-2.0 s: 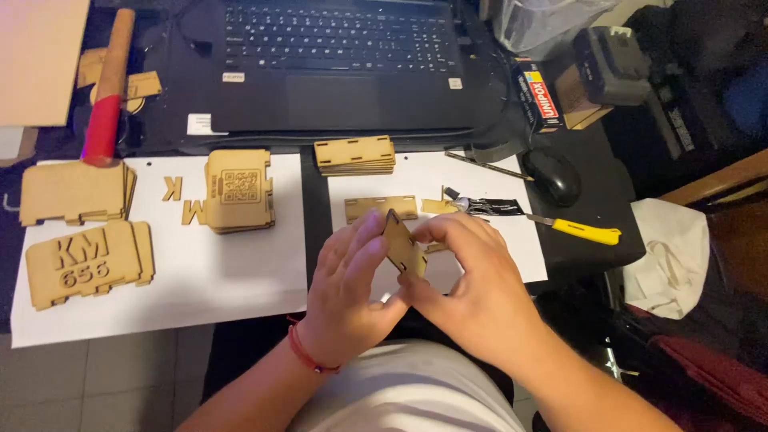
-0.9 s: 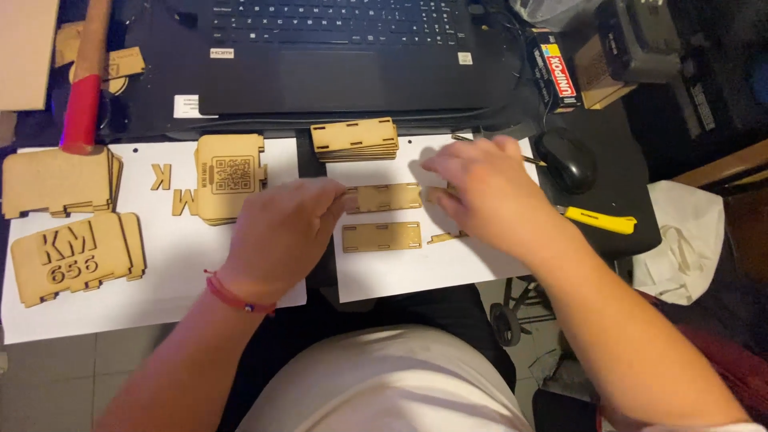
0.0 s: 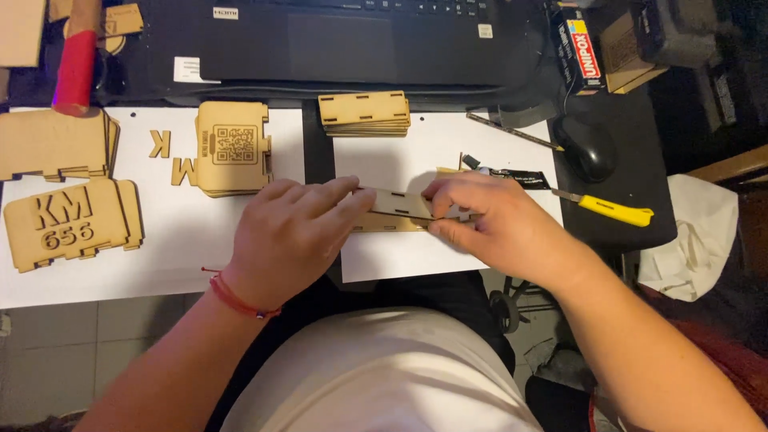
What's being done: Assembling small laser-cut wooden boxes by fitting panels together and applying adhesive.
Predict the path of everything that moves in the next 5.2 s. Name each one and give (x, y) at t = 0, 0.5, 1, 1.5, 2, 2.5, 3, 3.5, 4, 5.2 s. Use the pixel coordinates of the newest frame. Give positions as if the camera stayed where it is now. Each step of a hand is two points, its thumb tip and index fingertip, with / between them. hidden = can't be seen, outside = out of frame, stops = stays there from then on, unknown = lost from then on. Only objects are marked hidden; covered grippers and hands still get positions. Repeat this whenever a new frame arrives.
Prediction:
slotted wooden strip: (396, 205) (390, 214) (389, 216) (389, 216) (389, 216) (383, 215) (383, 214) (384, 215) (393, 222) outside
left hand: (353, 217)/(372, 197) (354, 233)/(363, 200) (352, 228)/(365, 205) (350, 227)/(365, 206) (355, 227)/(362, 213) (356, 218)/(363, 212) (356, 220)/(356, 215) (354, 222)/(358, 214) (362, 231)/(379, 197) outside
right hand: (428, 226)/(434, 221) (422, 234)/(421, 223) (425, 233)/(422, 223) (425, 230)/(419, 225) (423, 232)/(416, 222) (417, 245)/(393, 226) (416, 237)/(394, 225) (421, 234)/(396, 227) (413, 235)/(405, 188) outside

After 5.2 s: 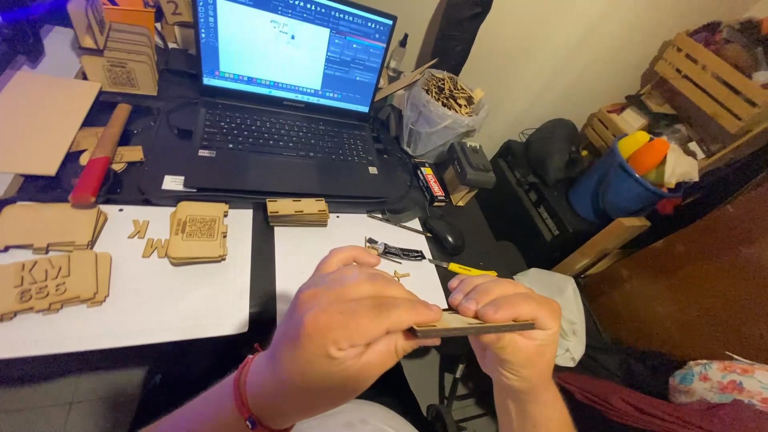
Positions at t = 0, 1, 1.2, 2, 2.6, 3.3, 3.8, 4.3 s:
slotted wooden strip: (472, 324) outside outside outside outside outside outside outside
left hand: (432, 326)/(432, 322) outside outside outside outside outside outside outside
right hand: (483, 338)/(482, 319) outside outside outside outside outside outside outside

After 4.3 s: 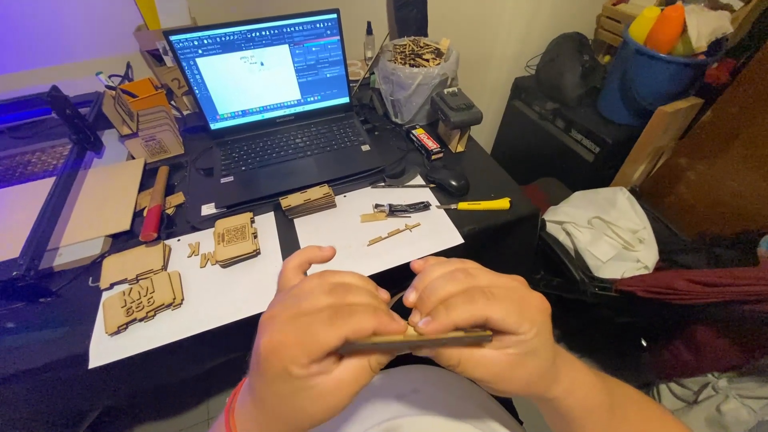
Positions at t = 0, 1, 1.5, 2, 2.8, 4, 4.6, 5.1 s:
slotted wooden strip: (414, 340) (408, 306) (393, 319) (420, 314) (335, 230) hidden (356, 235) (335, 244)
left hand: (403, 333)/(398, 339) (360, 306)/(371, 303) (345, 318)/(346, 315) (342, 324)/(353, 331) (306, 231)/(306, 233) (361, 218)/(360, 217) (341, 203)/(342, 207) (360, 274)/(345, 289)
right hand: (420, 352)/(423, 332) (443, 315)/(439, 293) (444, 331)/(442, 311) (457, 324)/(452, 305) (425, 231)/(423, 221) (401, 207)/(397, 203) (404, 201)/(396, 191) (349, 249)/(331, 252)

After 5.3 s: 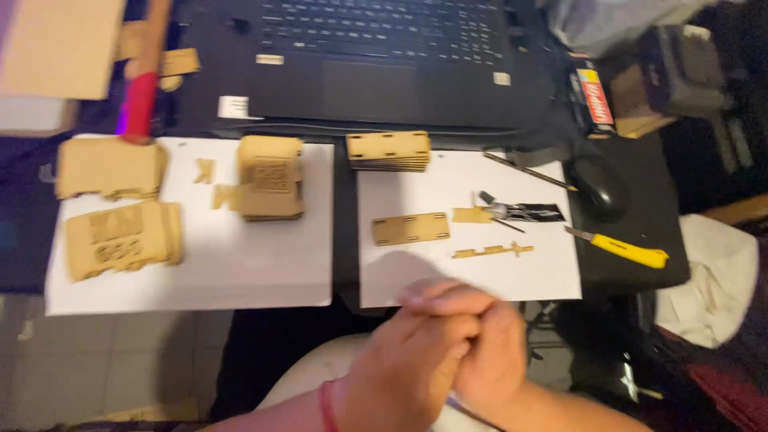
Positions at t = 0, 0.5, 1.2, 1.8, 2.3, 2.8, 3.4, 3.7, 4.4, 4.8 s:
plain tabbed wooden panel: (108, 167) (108, 167) (108, 167) (108, 167) (108, 167) (108, 167) (287, 277) (424, 361) (395, 343) (401, 338)
left hand: (454, 339)/(477, 327) (392, 397)/(379, 322) (236, 332)/(258, 321) (254, 241)/(262, 164) (260, 224)/(267, 170) (254, 226)/(262, 199) (210, 171)/(253, 140) (428, 388)/(496, 408) (384, 373)/(392, 342) (387, 358)/(400, 335)
right hand: (495, 301)/(427, 315) (383, 312)/(359, 277) (356, 368)/(329, 379) (398, 373)/(380, 385) (425, 368)/(404, 379) (438, 375)/(420, 385) (427, 388)/(406, 390) (431, 370)/(424, 298) (407, 356)/(390, 344) (407, 349)/(387, 347)

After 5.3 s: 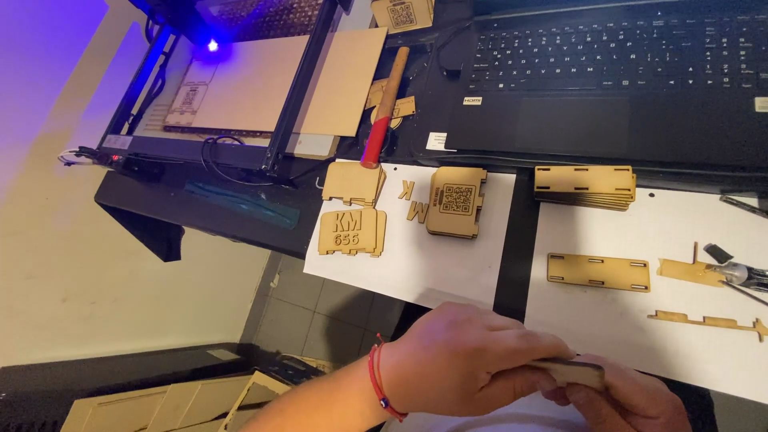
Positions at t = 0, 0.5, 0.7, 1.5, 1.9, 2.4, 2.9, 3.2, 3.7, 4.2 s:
plain tabbed wooden panel: (564, 372) (560, 373) (560, 374) (559, 375) (555, 365) (535, 267) (561, 259) (545, 234) (555, 247) (568, 248)
left hand: (548, 375)/(564, 353) (543, 376)/(556, 356) (541, 377)/(559, 361) (539, 379)/(558, 362) (547, 371)/(566, 342) (545, 263)/(556, 242) (570, 254)/(584, 233) (539, 224)/(565, 203) (550, 237)/(581, 217) (559, 231)/(586, 224)
right hand: (570, 387)/(549, 381) (568, 388)/(551, 385) (567, 394)/(543, 383) (566, 392)/(545, 388) (563, 380)/(535, 381) outside (766, 349)/(752, 328) (730, 353)/(715, 337) outside outside/(764, 300)

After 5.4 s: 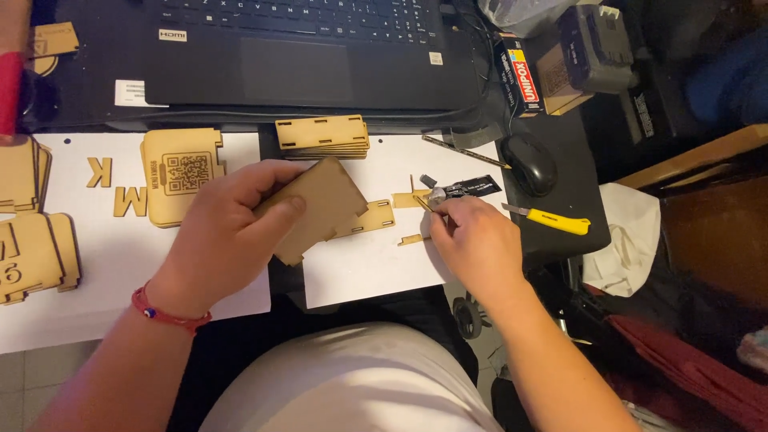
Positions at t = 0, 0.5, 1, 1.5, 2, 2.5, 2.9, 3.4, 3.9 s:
plain tabbed wooden panel: (314, 210) (314, 212) (388, 188) (404, 188) (377, 186) (371, 203) (373, 200) (407, 211) (403, 216)
thin wooden applicator stick: (424, 204) (433, 203) (429, 209) (431, 217) (444, 208) (479, 183) (528, 144) (526, 184) (549, 152)
left hand: (292, 200)/(317, 177) (292, 202)/(317, 184) (365, 178)/(382, 178) (393, 167)/(400, 176) (352, 180)/(368, 167) (353, 193)/(361, 179) (349, 193)/(362, 186) (378, 207)/(395, 192) (374, 211)/(393, 197)
right hand: (439, 218)/(439, 219) (445, 214)/(443, 213) (442, 219)/(440, 216) (443, 218)/(438, 214) (465, 212)/(448, 229) (496, 189)/(480, 208) (546, 161)/(547, 178) (548, 192)/(551, 198) (562, 162)/(581, 169)

